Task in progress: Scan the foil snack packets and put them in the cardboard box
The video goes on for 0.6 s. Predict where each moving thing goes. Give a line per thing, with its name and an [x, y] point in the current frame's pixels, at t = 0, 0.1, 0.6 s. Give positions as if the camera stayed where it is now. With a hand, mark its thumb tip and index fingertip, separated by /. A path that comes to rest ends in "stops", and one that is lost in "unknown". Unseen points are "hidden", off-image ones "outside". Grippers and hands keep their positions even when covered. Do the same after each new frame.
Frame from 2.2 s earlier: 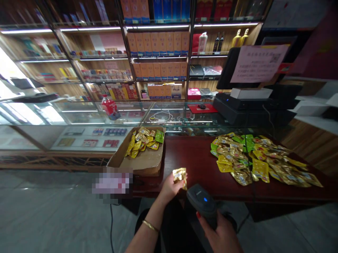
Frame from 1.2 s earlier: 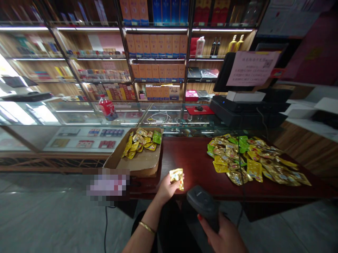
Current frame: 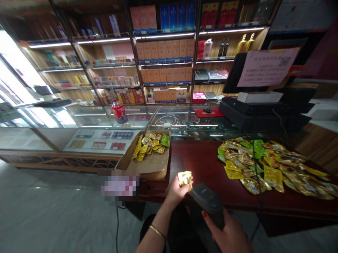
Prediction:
black handheld barcode scanner: [208, 201] [215, 206] [209, 203]
right hand: [205, 211]/[205, 205] [211, 220]/[210, 215] [206, 214]/[204, 204]

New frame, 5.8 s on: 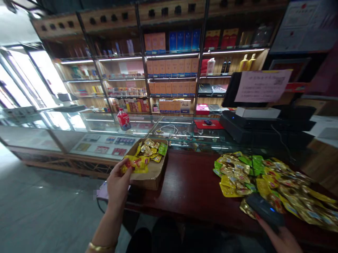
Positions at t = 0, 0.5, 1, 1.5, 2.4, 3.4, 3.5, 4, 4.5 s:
black handheld barcode scanner: hidden [259, 228] [235, 229] [214, 230] [221, 235] [205, 193] [204, 190] [199, 185] [203, 183]
yellow foil snack packet: [135, 164] [173, 190] [181, 191] [179, 193] [191, 188] [265, 175] stops
left hand: [132, 166]/[128, 159] [169, 189]/[170, 182] [174, 192]/[178, 193] [175, 190]/[173, 185] [187, 183]/[184, 179] [149, 157]/[151, 154] [142, 163]/[143, 159] [142, 165]/[139, 162] [145, 151]/[143, 146]

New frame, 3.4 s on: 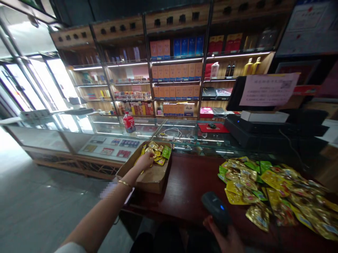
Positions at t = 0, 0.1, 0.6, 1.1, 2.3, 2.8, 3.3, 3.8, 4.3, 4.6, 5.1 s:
black handheld barcode scanner: [209, 198] [208, 194] [203, 190] [207, 187] [206, 189] [206, 189] [203, 191] [205, 205] [205, 201] [201, 199] [199, 196]
yellow foil snack packet: hidden hidden hidden [148, 147] [182, 181] [181, 180] [180, 181] stops
left hand: [153, 160]/[155, 157] [146, 165]/[147, 162] [146, 168]/[143, 164] [150, 153]/[148, 148] [182, 184]/[183, 182] [182, 183]/[176, 170] unknown

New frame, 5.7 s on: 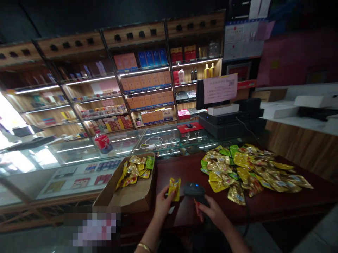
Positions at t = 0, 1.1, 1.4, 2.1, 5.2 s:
black handheld barcode scanner: [195, 193] hidden hidden [203, 204] [201, 193]
yellow foil snack packet: [174, 188] [226, 159] [226, 159] [226, 159] hidden
yellow foil snack packet: hidden hidden hidden [118, 180] [121, 170]
left hand: [176, 190]/[174, 185] [143, 168]/[142, 166] [143, 173]/[141, 170] [166, 192]/[166, 188] [129, 177]/[127, 175]

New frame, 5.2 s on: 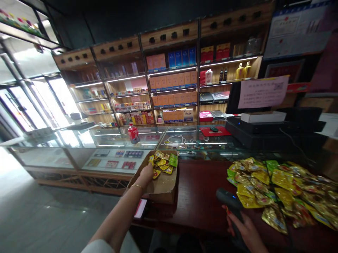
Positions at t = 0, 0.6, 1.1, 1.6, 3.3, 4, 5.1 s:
black handheld barcode scanner: [230, 204] [228, 218] [217, 239] [220, 222] [235, 201] [234, 201] [227, 213]
yellow foil snack packet: [152, 161] [185, 199] [186, 198] [188, 197] hidden hidden hidden
yellow foil snack packet: hidden hidden hidden hidden hidden [152, 159] [192, 191]
left hand: [156, 169]/[154, 166] [181, 186]/[191, 186] [182, 188]/[188, 184] [185, 189]/[189, 186] unknown
right hand: [230, 213]/[225, 209] [226, 228]/[224, 232] [213, 251]/outside [219, 231]/[217, 236] [235, 208]/[230, 209] [233, 208]/[228, 207] [225, 223]/[226, 224]

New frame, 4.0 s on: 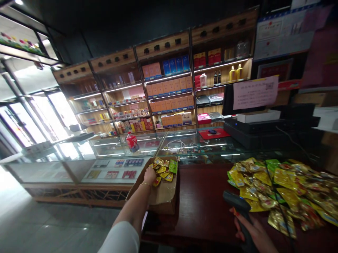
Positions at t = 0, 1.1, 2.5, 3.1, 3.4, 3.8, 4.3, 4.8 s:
black handheld barcode scanner: [238, 207] [231, 220] [223, 227] [232, 210] [238, 209] [237, 210] [234, 210] [232, 211]
yellow foil snack packet: [151, 167] [194, 198] [186, 209] [206, 194] [241, 175] [237, 180] stops
yellow foil snack packet: hidden [158, 181] [158, 181] [158, 181] [158, 181] [158, 181] [158, 181] [159, 171]
left hand: [160, 171]/[157, 168] [195, 201]/[192, 193] [186, 196]/[193, 202] [207, 193]/[204, 193] [238, 177]/[236, 175] [206, 167]/[208, 165] unknown
right hand: [237, 214]/[232, 213] [229, 231]/[230, 233] [221, 244]/[223, 250] [234, 220]/[227, 221] [240, 216]/[233, 219] [238, 218]/[235, 223] [233, 217]/[227, 217] [232, 218]/[226, 218]

